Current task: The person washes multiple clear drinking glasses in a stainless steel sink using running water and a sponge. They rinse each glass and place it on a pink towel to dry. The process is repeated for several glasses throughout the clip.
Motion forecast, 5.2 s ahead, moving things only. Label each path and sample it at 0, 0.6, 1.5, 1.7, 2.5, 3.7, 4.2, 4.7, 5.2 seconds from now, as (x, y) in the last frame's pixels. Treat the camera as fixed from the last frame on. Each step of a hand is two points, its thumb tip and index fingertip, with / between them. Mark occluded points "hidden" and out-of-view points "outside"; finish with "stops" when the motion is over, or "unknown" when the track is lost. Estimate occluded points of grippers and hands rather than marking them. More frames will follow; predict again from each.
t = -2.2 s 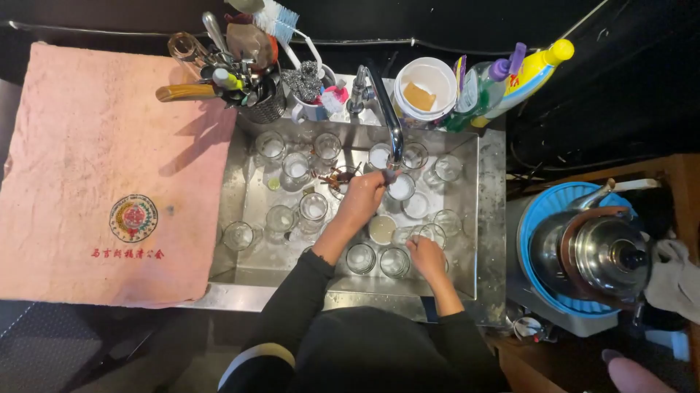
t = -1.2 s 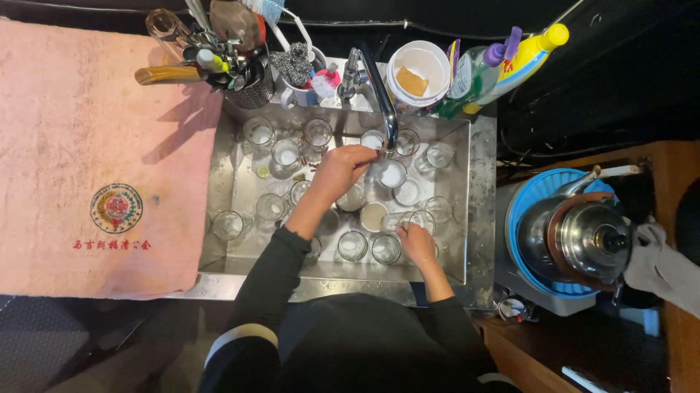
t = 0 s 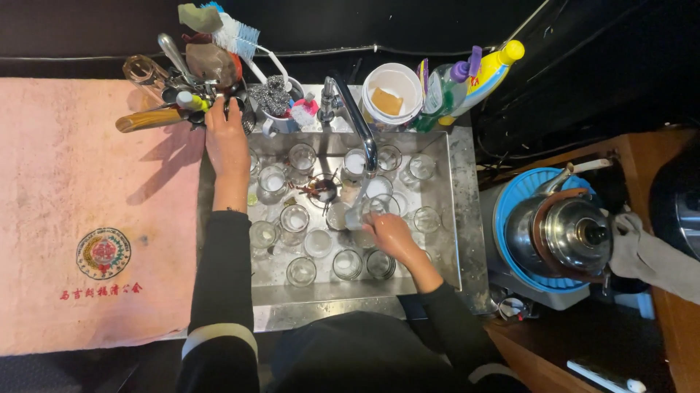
tall clear drinking glass: (370, 210) (360, 212) (371, 213) (357, 205) (360, 213) (356, 184) (370, 191) (360, 171) (351, 208)
left hand: (237, 111)/(232, 100) (342, 188)/(374, 205) (369, 229)/(366, 198) (358, 217)/(353, 190) (345, 176)/(341, 172) (376, 201)/(347, 171) (370, 211)/(360, 173) (377, 179)/(349, 150) (368, 214)/(353, 191)
right hand: (364, 226)/(373, 222) (346, 167)/(358, 177) (347, 214)/(352, 215) (336, 203)/(337, 203) (354, 177)/(366, 171) (342, 162)/(349, 168) (393, 162)/(392, 180) (399, 177)/(406, 166) (339, 178)/(352, 188)

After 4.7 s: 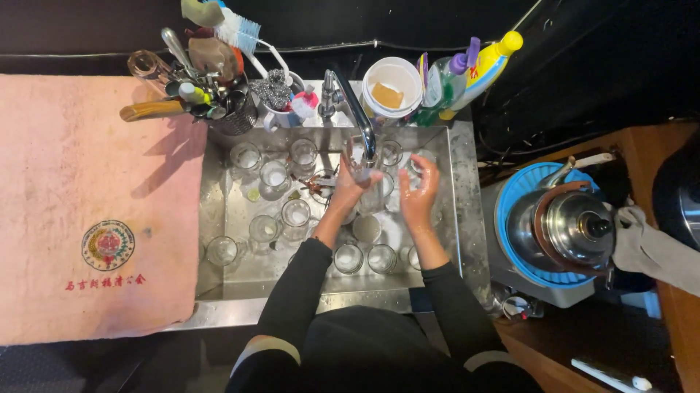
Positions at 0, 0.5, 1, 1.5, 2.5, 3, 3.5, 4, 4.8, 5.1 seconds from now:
tall clear drinking glass: (362, 166) (353, 203) (352, 200) (348, 190) (348, 202) (347, 194) (197, 207) (77, 82) (114, 71) (114, 71)
tall clear drinking glass: (380, 184) (380, 184) (380, 184) hidden hidden hidden (382, 184) (374, 189) (356, 184) (348, 196)
left hand: (379, 174)/(350, 145) (370, 208)/(355, 186) (357, 210)/(358, 185) (356, 212)/(327, 178) (329, 206)/(345, 208) (334, 206)/(330, 180) (212, 225)/(182, 206) (95, 97)/(56, 76) (119, 77)/(34, 50) (220, 180)/(204, 176)
right hand: (400, 171)/(407, 161) (341, 173)/(354, 183) (342, 206)/(346, 208) (356, 186)/(359, 184) (338, 175)/(355, 183) (383, 169)/(379, 176) (382, 199)/(382, 203) (378, 206)/(377, 208) (352, 195)/(357, 195) (356, 188)/(359, 193)

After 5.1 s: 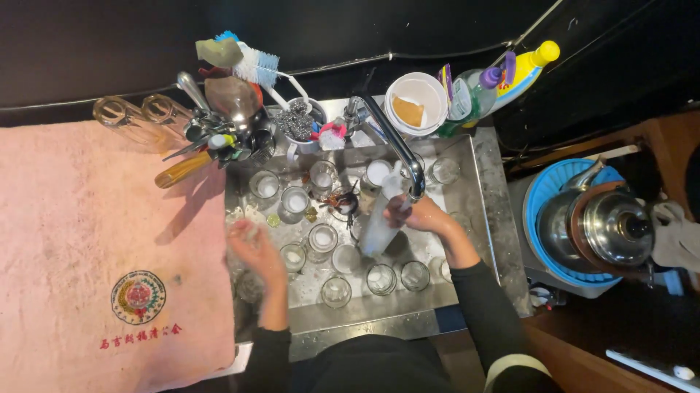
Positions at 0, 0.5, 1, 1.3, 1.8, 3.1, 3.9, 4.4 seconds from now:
tall clear drinking glass: (385, 224) (390, 226) (396, 229) (392, 215) (384, 213) (402, 223) (400, 211) (394, 228)
left hand: (253, 224)/(236, 222) (374, 201)/(374, 211) (421, 220)/(393, 202) (413, 238)/(401, 200) (374, 218)/(375, 195) (403, 197)/(379, 199) (391, 198)/(393, 196) (410, 233)/(390, 220)
right hand: (393, 216)/(395, 220) (378, 206)/(378, 192) (401, 196)/(408, 201) (393, 218)/(393, 220) (362, 223)/(361, 226) (401, 196)/(395, 195) (402, 207)/(410, 169) (393, 192)/(397, 197)

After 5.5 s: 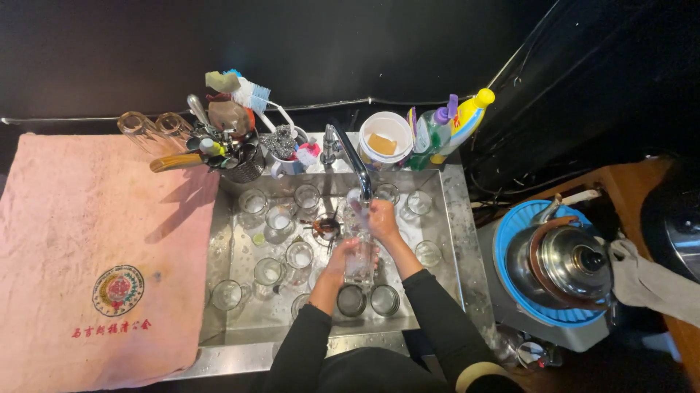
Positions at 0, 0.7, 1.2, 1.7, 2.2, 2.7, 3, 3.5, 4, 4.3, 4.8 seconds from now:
tall clear drinking glass: (360, 246) (344, 240) (346, 231) (345, 238) (367, 227) (352, 232) (324, 247) (167, 225) (102, 149) (120, 131) (115, 129)
tall clear drinking glass: (424, 253) (424, 253) (424, 253) (424, 253) (424, 253) (425, 255) (426, 255) (391, 235) (363, 213) (360, 227) (370, 219)
left hand: (361, 234)/(365, 237) (324, 231)/(326, 239) (307, 240)/(304, 240) (300, 254)/(298, 254) (378, 240)/(360, 211) (345, 221)/(335, 223) (331, 250)/(309, 236) (186, 226)/(154, 219) (121, 156)/(89, 142) (135, 137)/(107, 117) (139, 156)/(99, 138)
right hand: (355, 208)/(365, 220) (357, 213)/(367, 232) (342, 217)/(358, 229) (340, 219)/(356, 233) (388, 218)/(381, 233) (418, 264)/(427, 252) (419, 263)/(419, 259) (394, 255)/(390, 252) (370, 229)/(366, 225) (368, 245)/(364, 234) (367, 227)/(366, 243)

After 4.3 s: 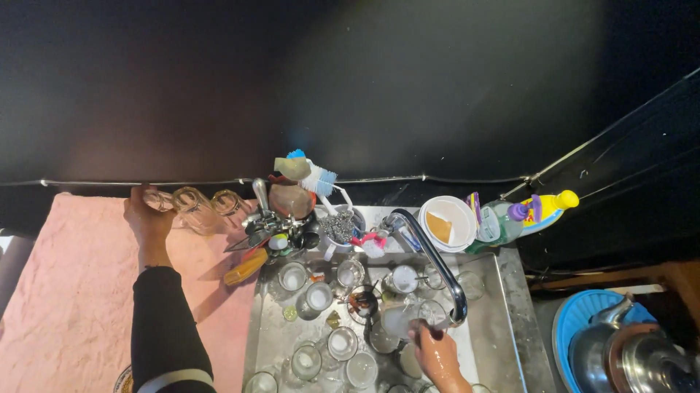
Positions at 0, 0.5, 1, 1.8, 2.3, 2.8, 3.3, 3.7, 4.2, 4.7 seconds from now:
tall clear drinking glass: (411, 318) (425, 312) (418, 346) (429, 362) (425, 335) (415, 323) (432, 348) (439, 373) (444, 357) (438, 353)
left hand: (176, 207)/(152, 187) (180, 231)/(143, 213) (406, 334)/(403, 327) (430, 349)/(409, 328) (397, 331)/(406, 309) (402, 328)/(399, 301) (421, 328)/(411, 317) (416, 307)/(415, 307) (424, 338)/(401, 311) (456, 384)/(409, 320)
right hand: (421, 342)/(416, 326) (422, 321)/(421, 340) (429, 335)/(423, 332) (408, 310)/(421, 305) (401, 338)/(402, 330) (413, 337)/(409, 332) (425, 288)/(418, 283) (421, 338)/(417, 314) (431, 319)/(430, 296) (415, 308)/(418, 316)

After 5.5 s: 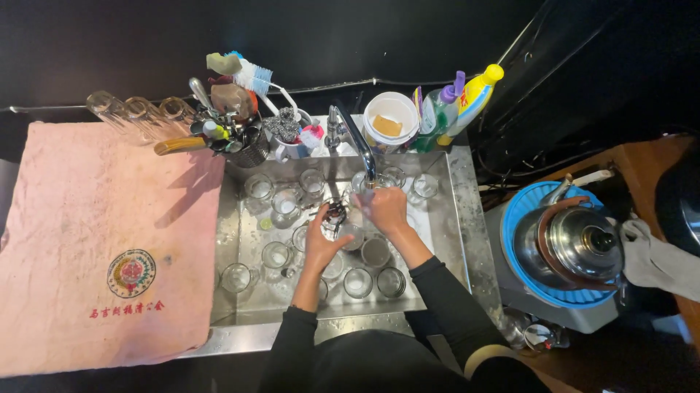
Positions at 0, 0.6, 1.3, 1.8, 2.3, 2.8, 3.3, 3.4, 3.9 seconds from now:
tall clear drinking glass: (352, 222) (354, 211) (378, 222) (342, 228) (346, 227) (357, 220) (363, 218) (364, 217) (267, 236)
left hand: (355, 237)/(328, 206) (309, 257)/(294, 248) (392, 233)/(383, 198) (317, 230)/(327, 236) (326, 241)/(325, 231) (345, 232)/(360, 228) (358, 232)/(346, 214) (354, 236)/(347, 215) (276, 248)/(258, 225)
right hand: (354, 199)/(371, 211) (345, 195)/(363, 208) (394, 215)/(389, 224) (352, 203)/(357, 218) (347, 196)/(356, 211) (457, 193)/(448, 206) (426, 198)/(425, 202) (417, 201)/(423, 192) (428, 207)/(423, 211)

